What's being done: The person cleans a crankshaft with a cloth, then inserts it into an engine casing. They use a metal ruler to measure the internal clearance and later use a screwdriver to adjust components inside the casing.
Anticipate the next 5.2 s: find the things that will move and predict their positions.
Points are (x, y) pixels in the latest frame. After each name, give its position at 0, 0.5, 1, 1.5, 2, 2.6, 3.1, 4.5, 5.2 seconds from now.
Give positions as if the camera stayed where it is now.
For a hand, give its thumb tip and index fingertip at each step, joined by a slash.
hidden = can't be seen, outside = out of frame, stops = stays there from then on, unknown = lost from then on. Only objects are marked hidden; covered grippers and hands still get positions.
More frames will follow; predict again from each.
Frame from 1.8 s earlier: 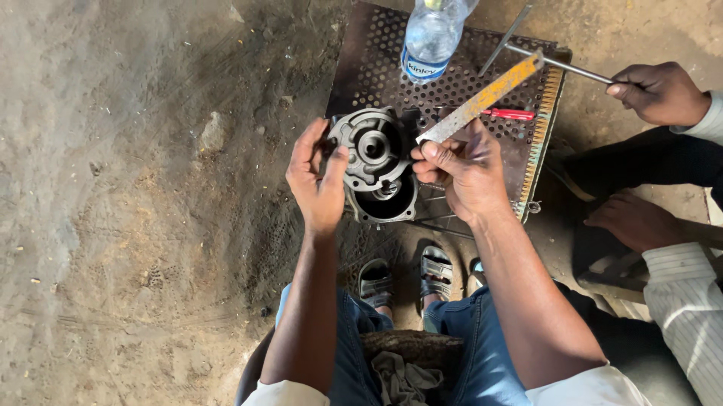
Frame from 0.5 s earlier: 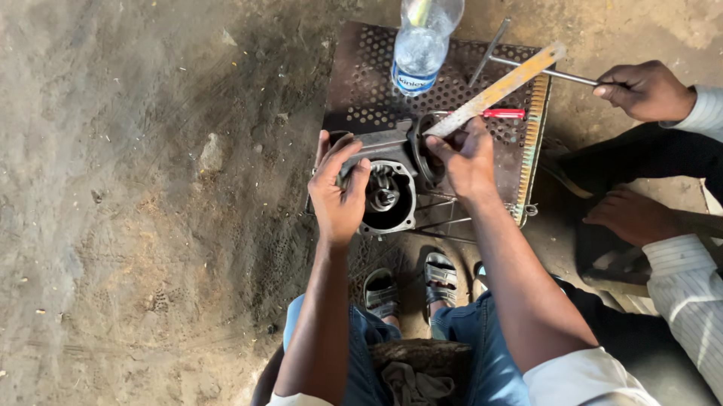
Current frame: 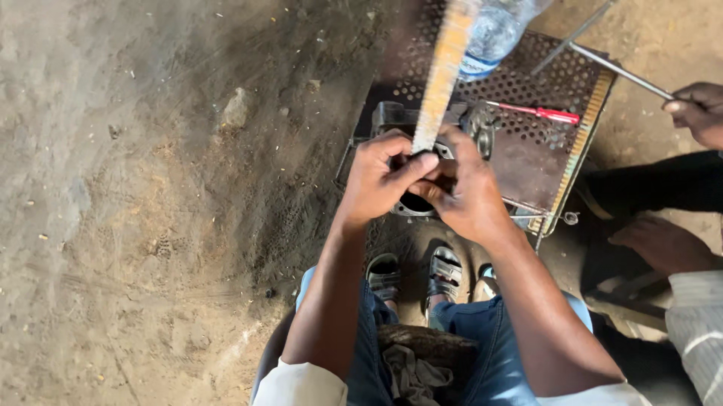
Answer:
yellow metal ruler-like blade: (443, 70) (356, 91) (354, 90) (357, 91) (369, 84) (354, 95) (355, 93) (308, 87) (328, 86)
light grey cloth rag: (411, 376) (411, 376) (411, 376) (411, 376) (398, 364) (436, 260) (502, 183) (592, 159) (563, 153)
left hand: (433, 157)/(426, 151) (387, 139)/(390, 138) (384, 137)/(379, 134) (383, 136)/(359, 129) (394, 136)/(398, 148) (381, 143)/(392, 149) (385, 134)/(394, 137) (359, 126)/(366, 135) (370, 130)/(375, 139)
right hand: (416, 184)/(439, 127) (473, 157)/(480, 131) (577, 119)/(533, 116) (557, 126)/(591, 91) (423, 400)/(420, 374) (478, 268)/(474, 225) (543, 176)/(507, 163) (600, 145)/(606, 145) (571, 141)/(569, 142)

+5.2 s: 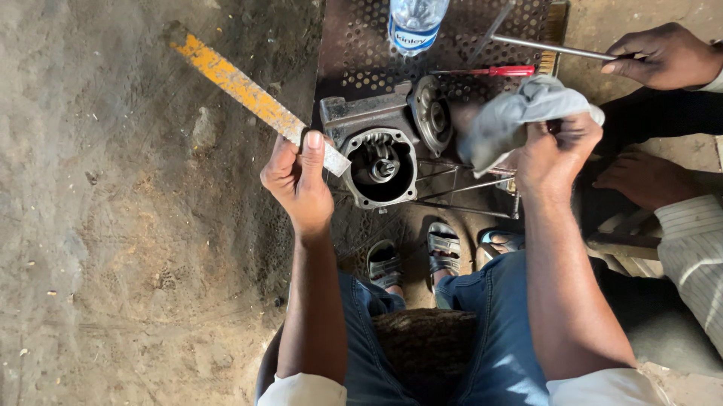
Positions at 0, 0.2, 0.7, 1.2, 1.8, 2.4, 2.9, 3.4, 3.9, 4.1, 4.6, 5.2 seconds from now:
yellow metal ruler-like blade: (259, 100) (264, 101) (262, 106) (256, 106) (268, 109) (271, 108) (274, 107) (302, 128) (418, 96) (550, 129) (475, 143) (469, 138)
light grey cloth rag: (523, 116) (512, 133) (400, 173) (417, 163) (394, 182) (395, 182) (406, 181) (350, 152) (249, 159) (265, 164) (341, 191) (340, 165)
left hand: (314, 136)/(323, 143) (316, 135)/(324, 144) (314, 137)/(323, 142) (308, 137)/(316, 144) (315, 138)/(324, 145) (318, 140)/(326, 144) (321, 141)/(328, 146) (371, 193)/(382, 175) (268, 141)/(257, 172) (264, 149)/(266, 152) (388, 184)/(379, 167) (381, 190)/(369, 156)
right hand: (533, 100)/(531, 101) (528, 109)/(523, 106) (399, 182)/(393, 170) (436, 172)/(421, 155) (397, 186)/(396, 177) (392, 186)/(393, 175) (427, 177)/(411, 164) (424, 170)/(405, 159) (467, 172)/(477, 164) (460, 151)/(467, 152) (425, 169)/(424, 152) (426, 165)/(445, 143)

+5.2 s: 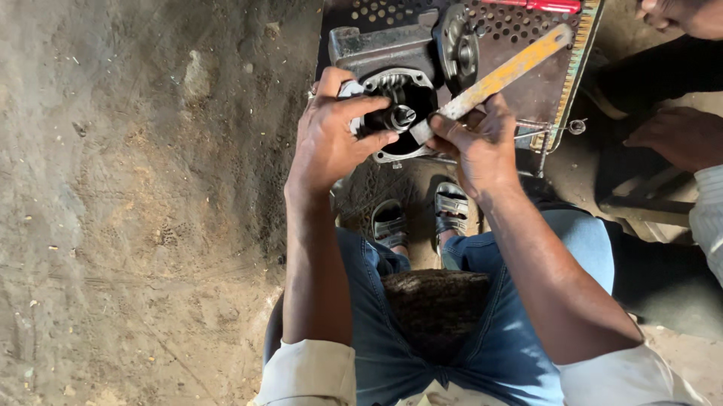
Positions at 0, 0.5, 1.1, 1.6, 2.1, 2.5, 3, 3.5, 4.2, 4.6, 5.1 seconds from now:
yellow metal ruler-like blade: (491, 85) (503, 99) (510, 101) (502, 109) (501, 121) (504, 121) (527, 119) (495, 122) (509, 119) (518, 94) (489, 77)
left hand: (391, 143)/(379, 103) (406, 145)/(384, 110) (406, 143)/(385, 111) (405, 140)/(385, 109) (400, 139)/(384, 111) (398, 138)/(384, 111) (395, 136)/(386, 112) (393, 131)/(386, 112) (389, 127)/(386, 112) (395, 140)/(386, 113) (393, 142)/(383, 115)
right hand: (442, 115)/(463, 91) (436, 122)/(467, 109) (434, 126)/(469, 111) (431, 128)/(465, 110) (436, 130)/(465, 121) (435, 132)/(467, 125) (451, 127)/(491, 111) (429, 136)/(458, 124) (441, 129)/(470, 122) (453, 103)/(480, 95) (426, 93)/(445, 85)

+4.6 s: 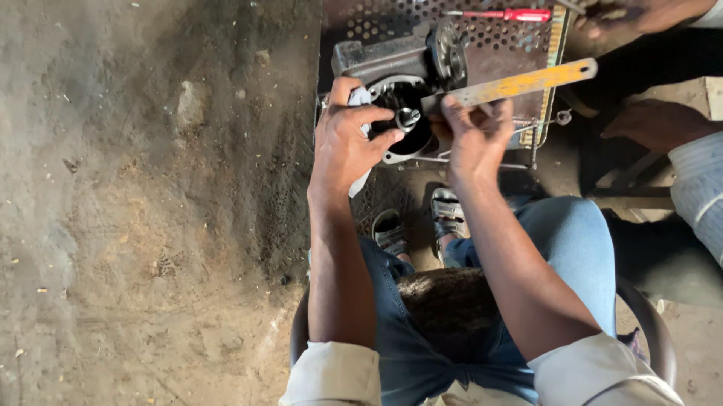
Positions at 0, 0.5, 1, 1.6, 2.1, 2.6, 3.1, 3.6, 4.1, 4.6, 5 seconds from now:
yellow metal ruler-like blade: (508, 87) (464, 73) (457, 55) (485, 52) (503, 66) (502, 76) (504, 75) (503, 80) (597, 22) (560, 37) (553, 62)
light grey cloth rag: (359, 107) (360, 107) (359, 107) (361, 104) (362, 105) (360, 107) (362, 105) (362, 106) (363, 98) (320, 121) (342, 153)
left hand: (401, 138)/(391, 114) (399, 140)/(387, 116) (400, 137)/(387, 117) (398, 132)/(393, 108) (397, 132)/(392, 112) (401, 139)/(392, 115) (402, 139)/(391, 115) (403, 139)/(391, 118) (410, 131)/(389, 115) (334, 119)/(342, 107) (367, 152)/(365, 145)
right hand: (450, 101)/(474, 92) (425, 93)/(441, 85) (425, 86)/(440, 74) (445, 101)/(458, 83) (445, 112)/(461, 97) (442, 117)/(458, 106) (443, 118)/(460, 110) (438, 125)/(456, 109) (493, 89)/(508, 69) (440, 96)/(458, 76) (434, 102)/(450, 85)

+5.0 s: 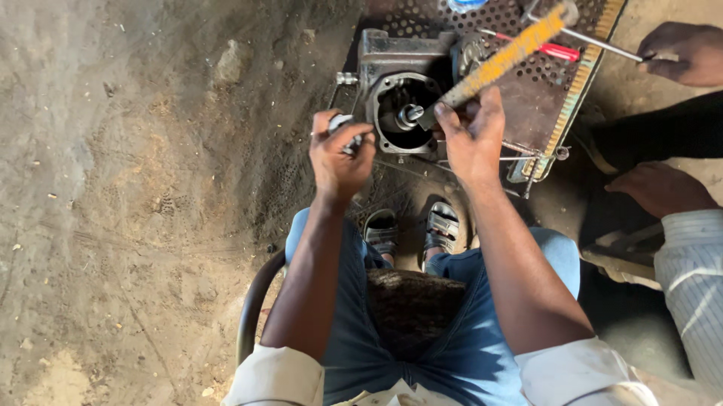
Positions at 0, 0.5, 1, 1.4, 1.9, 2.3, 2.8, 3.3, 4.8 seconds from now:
round metal casing cover: (471, 61) (471, 61) (471, 61) (471, 61) (471, 61) (471, 61) (471, 61) (471, 61) (433, 95)
yellow metal ruler-like blade: (497, 64) (510, 103) (572, 68) (612, 74) (421, 72) (524, 66) (513, 70) stops
light grey cloth rag: (345, 132) (342, 124) (351, 130) (344, 126) (346, 138) (343, 154) (347, 154) (543, 86) (479, 108)
left hand: (368, 137)/(367, 130) (368, 126)/(363, 114) (378, 122)/(362, 114) (358, 99)/(350, 96) (347, 130)/(335, 110) (337, 132)/(339, 143) (343, 133)/(342, 138) (529, 134)/(513, 77) (387, 101)/(420, 73)
right hand: (440, 105)/(459, 92) (444, 121)/(462, 113) (492, 92)/(517, 82) (520, 97)/(543, 88) (383, 152)/(383, 119) (514, 126)/(517, 104) (525, 70)/(535, 64) (522, 86)/(538, 44) (495, 74)/(488, 57)

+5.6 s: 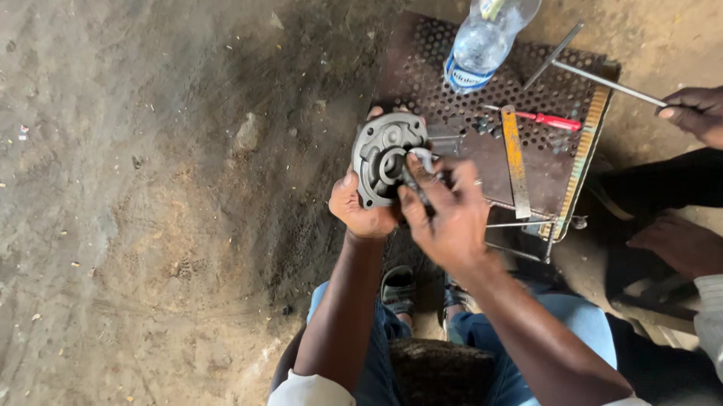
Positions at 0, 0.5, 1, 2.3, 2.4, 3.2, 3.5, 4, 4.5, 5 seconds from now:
round metal casing cover: (391, 161) (399, 166) (410, 167) (404, 167) (401, 165) (392, 161) (394, 159) (386, 160) (500, 229) (415, 184)
light grey cloth rag: (423, 170) (430, 196) (448, 187) (427, 202) (445, 189) (537, 141) (523, 144) (518, 142) (513, 140) (508, 145)
left hand: (349, 172)/(382, 111) (365, 183)/(394, 117) (372, 189)/(405, 122) (364, 183)/(402, 127) (361, 185)/(395, 123) (346, 171)/(376, 115) (349, 166)/(377, 114) (326, 158)/(369, 117) (450, 219)/(520, 191) (365, 189)/(414, 140)
right hand: (403, 191)/(412, 160) (416, 198)/(415, 171) (448, 165)/(452, 168) (411, 220)/(395, 201) (433, 206)/(424, 188) (526, 138)/(560, 117) (529, 137)/(544, 129) (509, 158)/(517, 155) (517, 133)/(520, 125) (490, 174)/(528, 119)

